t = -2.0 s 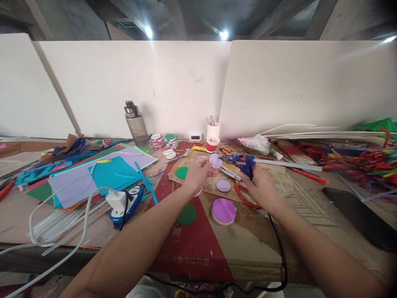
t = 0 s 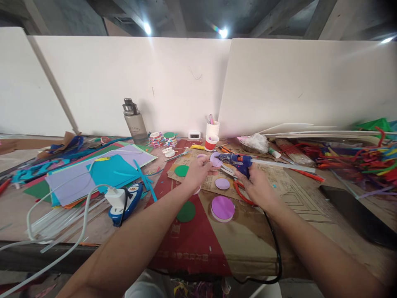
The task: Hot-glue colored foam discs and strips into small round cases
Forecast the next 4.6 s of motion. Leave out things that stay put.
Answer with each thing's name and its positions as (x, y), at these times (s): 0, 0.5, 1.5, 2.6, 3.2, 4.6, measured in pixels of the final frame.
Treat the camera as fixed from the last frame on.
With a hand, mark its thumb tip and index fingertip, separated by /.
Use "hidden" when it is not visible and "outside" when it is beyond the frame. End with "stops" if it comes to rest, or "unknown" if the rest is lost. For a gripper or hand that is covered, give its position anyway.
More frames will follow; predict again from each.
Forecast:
left hand: (217, 162)/(219, 160) (212, 160)/(215, 155) (217, 163)/(220, 161) (217, 162)/(220, 159) (213, 159)/(216, 156) (211, 158)/(212, 156)
right hand: (237, 170)/(237, 166) (236, 172)/(237, 173) (237, 170)/(237, 168) (237, 170)/(238, 167) (234, 172)/(237, 174) (237, 170)/(237, 171)

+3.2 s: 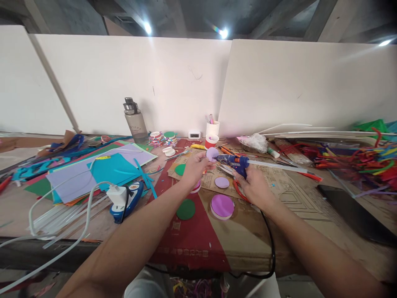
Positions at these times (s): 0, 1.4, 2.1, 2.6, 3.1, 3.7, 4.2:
blue hot glue gun: (239, 164) (241, 161) (284, 170) (282, 177) stops
lilac foam disc: (212, 154) (209, 154) (203, 149) (205, 151) (210, 155) (218, 159) (225, 162)
green and lilac two-sided disc: (222, 182) (222, 182) (222, 182) (221, 182) (224, 173) (228, 162) (227, 161)
left hand: (212, 158)/(215, 155) (211, 157)/(211, 155) (203, 153)/(202, 151) (206, 155)/(204, 152) (209, 158)/(210, 156) (220, 163)/(222, 160) (226, 165)/(228, 162)
right hand: (234, 170)/(237, 173) (236, 169)/(236, 170) (276, 170)/(280, 175) (223, 187)/(221, 185) (225, 175)/(228, 183) (231, 162)/(235, 163) (229, 161)/(233, 164)

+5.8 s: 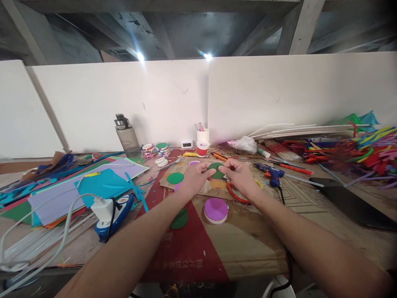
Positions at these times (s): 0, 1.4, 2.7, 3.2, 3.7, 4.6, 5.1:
green and lilac two-sided disc: (216, 171) (218, 173) (228, 160) (228, 158) (219, 165) (219, 169) (217, 167)
small round case with purple face: (194, 164) (194, 164) hidden (201, 156) (212, 163) (218, 172) (217, 170)
left hand: (218, 170)/(213, 173) (220, 170)/(217, 174) (202, 163)/(193, 161) (204, 163)/(199, 152) (222, 176)/(214, 157) (220, 171)/(223, 164) (222, 169)/(220, 165)
right hand: (218, 167)/(225, 173) (219, 165)/(223, 171) (225, 157)/(229, 164) (225, 156)/(230, 162) (221, 163)/(225, 162) (221, 169)/(223, 167) (215, 176)/(216, 158)

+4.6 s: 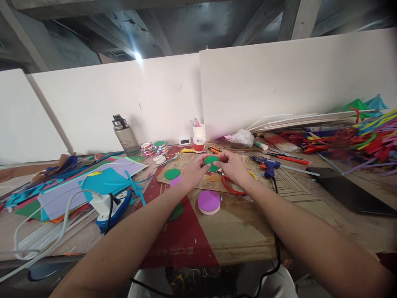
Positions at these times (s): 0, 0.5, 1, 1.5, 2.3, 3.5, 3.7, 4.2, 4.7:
green and lilac two-sided disc: (212, 163) (210, 161) (218, 159) (219, 161) (219, 163) (193, 163) stops
small round case with purple face: (211, 166) (210, 164) (217, 161) (219, 164) (218, 165) (193, 165) stops
small round case with orange face: (189, 171) (189, 171) (189, 171) (190, 171) (174, 163) (174, 166) stops
left hand: (213, 165)/(216, 159) (214, 163)/(213, 160) (188, 150)/(188, 153) (194, 175)/(193, 164) (180, 164)/(176, 159) (155, 138)/(157, 138) (149, 134)/(151, 135) (155, 136)/(156, 137) (163, 138)/(164, 139)
right hand: (214, 163)/(216, 161) (207, 170)/(208, 152) (211, 167)/(214, 154) (214, 169)/(216, 157) (213, 171)/(216, 159) (192, 167)/(188, 162) (195, 172)/(195, 176) (198, 170)/(198, 173) (167, 268)/(172, 267)

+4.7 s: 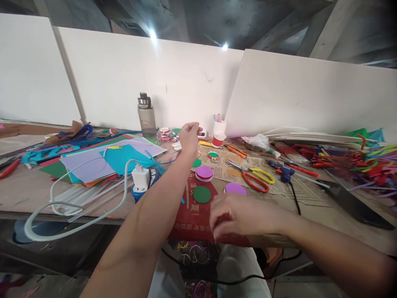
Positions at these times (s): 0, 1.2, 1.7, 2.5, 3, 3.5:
dark green foam disc: (202, 195) (206, 156) (214, 152) (227, 145) (240, 144) (245, 142)
bright green foam discs: (197, 163) (197, 163) (204, 156) (217, 143) (225, 141) (228, 138)
left hand: (198, 124)/(199, 125) (190, 124)/(189, 126) (189, 125)/(189, 126) (218, 132)/(217, 140) (226, 139)/(224, 142) (222, 135)/(219, 141)
right hand: (212, 237)/(212, 237) (204, 155)/(206, 159) unknown

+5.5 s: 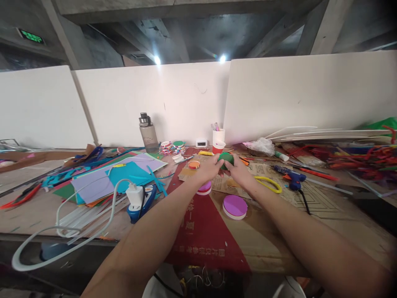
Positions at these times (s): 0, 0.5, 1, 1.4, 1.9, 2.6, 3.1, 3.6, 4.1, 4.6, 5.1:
dark green foam disc: (226, 161) (194, 149) hidden hidden hidden hidden (181, 167) stops
bright green foam discs: (224, 158) (191, 149) hidden hidden hidden hidden (181, 167) stops
purple-topped stack of foam discs: (235, 207) (235, 207) (235, 207) (235, 207) (235, 207) (235, 207) (235, 207) (221, 168) (217, 163) stops
left hand: (230, 162)/(229, 161) (194, 150)/(192, 146) (184, 158)/(180, 157) (179, 163)/(180, 159) (198, 152)/(202, 152) (216, 157)/(212, 164) (205, 161)/(206, 169) (206, 153)/(210, 161) (213, 154)/(219, 160) (206, 153)/(219, 158) (204, 155)/(219, 159)
right hand: (224, 161)/(226, 158) (222, 162)/(223, 156) (224, 162)/(225, 156) (226, 162)/(227, 156) (242, 146)/(238, 144) (238, 146)/(234, 145) unknown

